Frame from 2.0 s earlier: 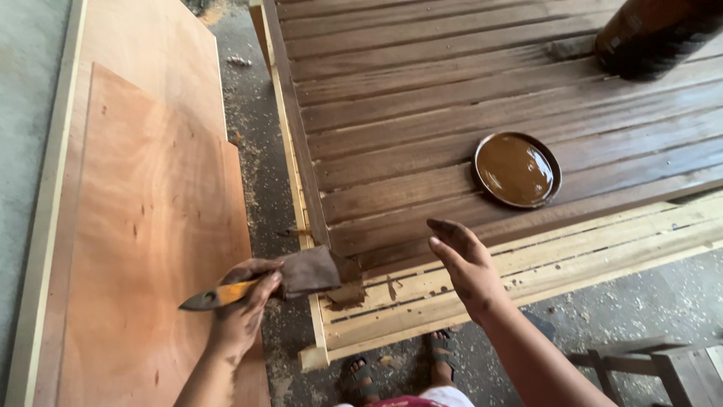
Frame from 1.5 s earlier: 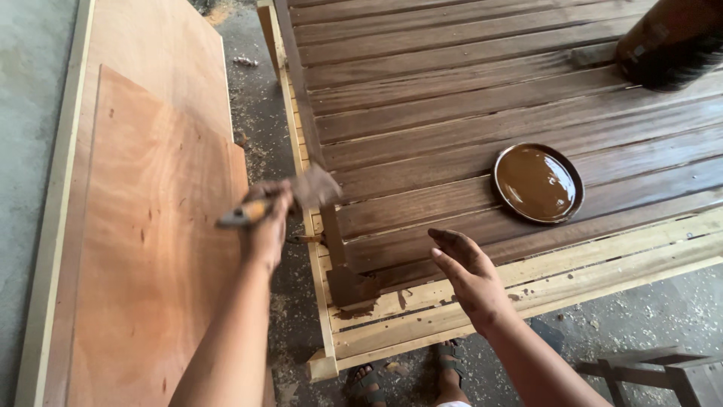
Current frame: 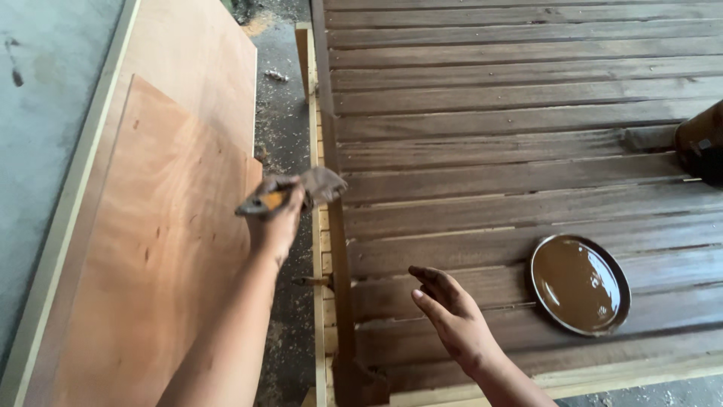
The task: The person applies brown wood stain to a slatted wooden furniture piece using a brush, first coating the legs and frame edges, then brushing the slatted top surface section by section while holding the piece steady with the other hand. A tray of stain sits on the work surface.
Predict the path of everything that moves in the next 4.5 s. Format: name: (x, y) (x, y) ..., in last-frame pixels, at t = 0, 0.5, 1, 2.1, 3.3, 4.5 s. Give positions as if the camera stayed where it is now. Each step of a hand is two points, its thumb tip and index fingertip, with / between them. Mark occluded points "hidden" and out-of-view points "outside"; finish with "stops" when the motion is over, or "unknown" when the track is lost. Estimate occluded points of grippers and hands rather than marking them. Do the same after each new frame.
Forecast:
wide paintbrush with orange handle: (294, 193) (298, 326) (262, 312) (316, 213) (297, 34) outside
left hand: (301, 186)/(301, 185) (307, 321)/(300, 314) (260, 307)/(262, 289) (325, 208)/(326, 212) (301, 29)/(301, 25) outside
right hand: (419, 294)/(417, 270) (391, 340)/(390, 307) (380, 314)/(379, 282) (403, 301)/(416, 278) (367, 128)/(378, 126) (356, 39)/(365, 42)

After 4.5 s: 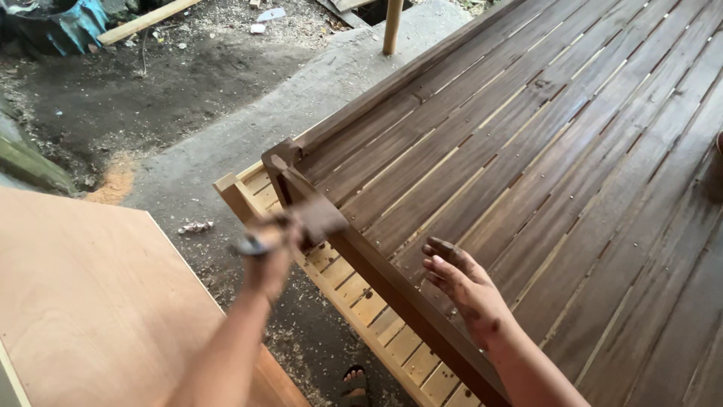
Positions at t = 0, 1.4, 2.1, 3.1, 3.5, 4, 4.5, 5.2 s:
wide paintbrush with orange handle: (291, 231) (482, 399) outside outside outside outside outside outside
left hand: (299, 222)/(303, 227) (497, 400)/(498, 392) outside outside outside outside outside outside
right hand: (439, 258)/(431, 242) outside/(611, 377) outside outside outside outside outside outside

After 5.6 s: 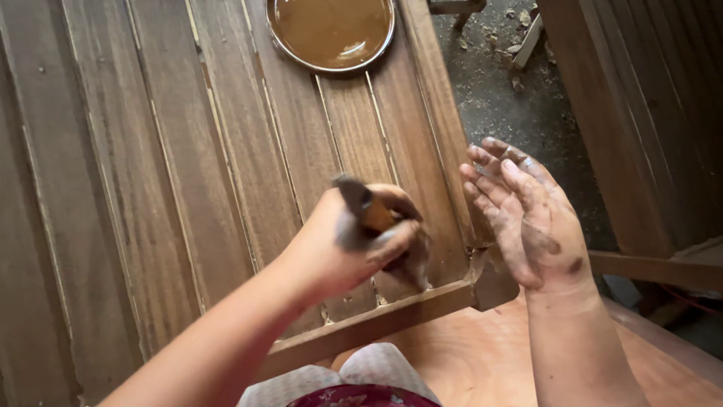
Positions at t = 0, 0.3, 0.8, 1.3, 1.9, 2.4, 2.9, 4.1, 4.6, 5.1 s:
wide paintbrush with orange handle: (386, 227) (428, 224) (445, 233) (432, 222) (352, 295) (339, 301) (348, 289) (280, 310) (297, 317) (319, 264)
left hand: (416, 235)/(419, 222) (441, 237)/(434, 228) (463, 247)/(448, 242) (443, 226)/(433, 220) (364, 314)/(377, 292) (360, 324)/(377, 306) (357, 318)/(381, 296) (295, 336)/(316, 317) (295, 339)/(330, 323) (329, 274)/(326, 262)
right hand: (512, 168)/(493, 147) (520, 171)/(502, 150) (524, 168)/(509, 146) (520, 170)/(505, 149) (496, 171)/(480, 151) (451, 203)/(433, 181) (465, 225)/(450, 197) (471, 242)/(459, 213) (438, 240)/(428, 211) (449, 242)/(437, 212)

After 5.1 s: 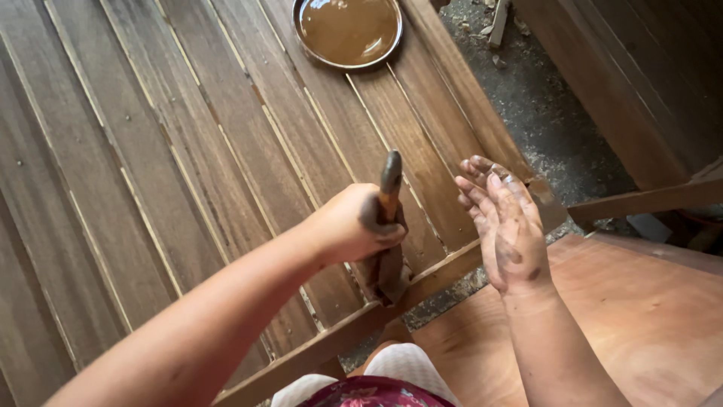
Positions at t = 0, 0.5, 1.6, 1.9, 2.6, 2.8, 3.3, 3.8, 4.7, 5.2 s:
wide paintbrush with orange handle: (389, 230) (410, 228) (309, 158) (361, 254) (275, 180) (269, 254) (268, 253) (198, 244) (190, 230) (437, 190)
left hand: (400, 236)/(394, 227) (412, 228)/(407, 220) (328, 182)/(337, 166) (373, 267)/(371, 259) (290, 194)/(294, 181) (281, 281)/(296, 267) (291, 272)/(300, 259) (219, 271)/(234, 251) (223, 246)/(233, 236) (459, 192)/(457, 183)
right hand: (499, 181)/(480, 162) (504, 177)/(485, 159) (490, 176)/(471, 158) (484, 175)/(464, 158) (464, 173)/(444, 161) (453, 177)/(433, 163) (418, 179)/(400, 168) (401, 175)/(382, 165) (429, 173)/(407, 160) (601, 156)/(561, 142)

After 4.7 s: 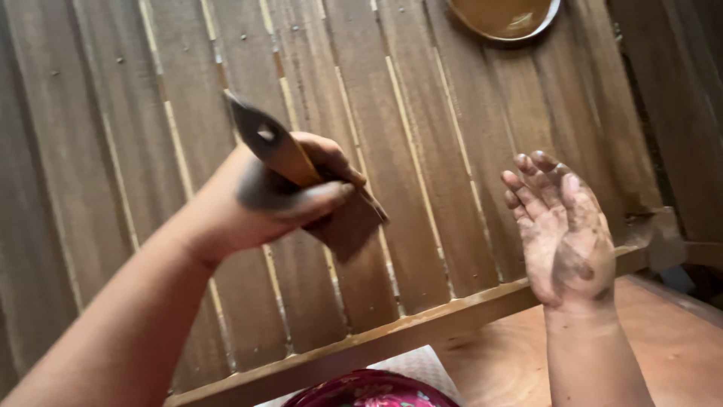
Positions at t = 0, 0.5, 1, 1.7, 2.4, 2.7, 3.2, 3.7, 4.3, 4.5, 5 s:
wide paintbrush with orange handle: (312, 181) (570, 198) (674, 193) (466, 247) (35, 358) outside outside outside (46, 357) (7, 309) outside
left hand: (345, 207)/(352, 197) (601, 207)/(593, 196) (688, 223)/(667, 213) (502, 276)/(490, 265) (56, 358)/(87, 351) outside outside outside (66, 391)/(84, 359) (7, 327)/(18, 300) outside
right hand: (574, 179)/(541, 158) outside outside (671, 123)/(616, 109) (270, 171)/(240, 159) (151, 178)/(123, 165) (121, 200)/(108, 192) (192, 239)/(188, 218) (151, 262)/(140, 209) (170, 251)/(153, 203) (174, 236)/(160, 198)

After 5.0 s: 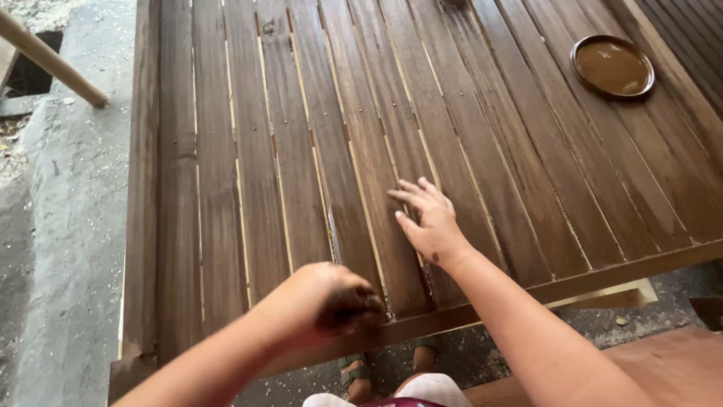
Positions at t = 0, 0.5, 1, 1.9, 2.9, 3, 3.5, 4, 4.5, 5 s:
wide paintbrush with orange handle: (350, 308) (322, 134) (362, 290) (389, 227) (400, 149) (425, 195) (433, 246) (421, 147) (440, 185) (438, 194)
left hand: (355, 325)/(369, 311) (328, 143)/(332, 131) (359, 308)/(385, 276) (378, 250)/(393, 221) (410, 133)/(403, 128) (440, 203)/(433, 183) (443, 251)/(441, 244) (415, 150)/(425, 148) (440, 197)/(440, 193) (428, 197)/(434, 184)
right hand: (398, 218)/(391, 192) (416, 211)/(414, 182) (429, 203)/(432, 176) (456, 211)/(451, 186) (492, 213)/(490, 192) (492, 215)/(491, 193) (498, 211)/(498, 190) (508, 212)/(508, 189) (510, 210)/(508, 189) (519, 214)/(517, 193)

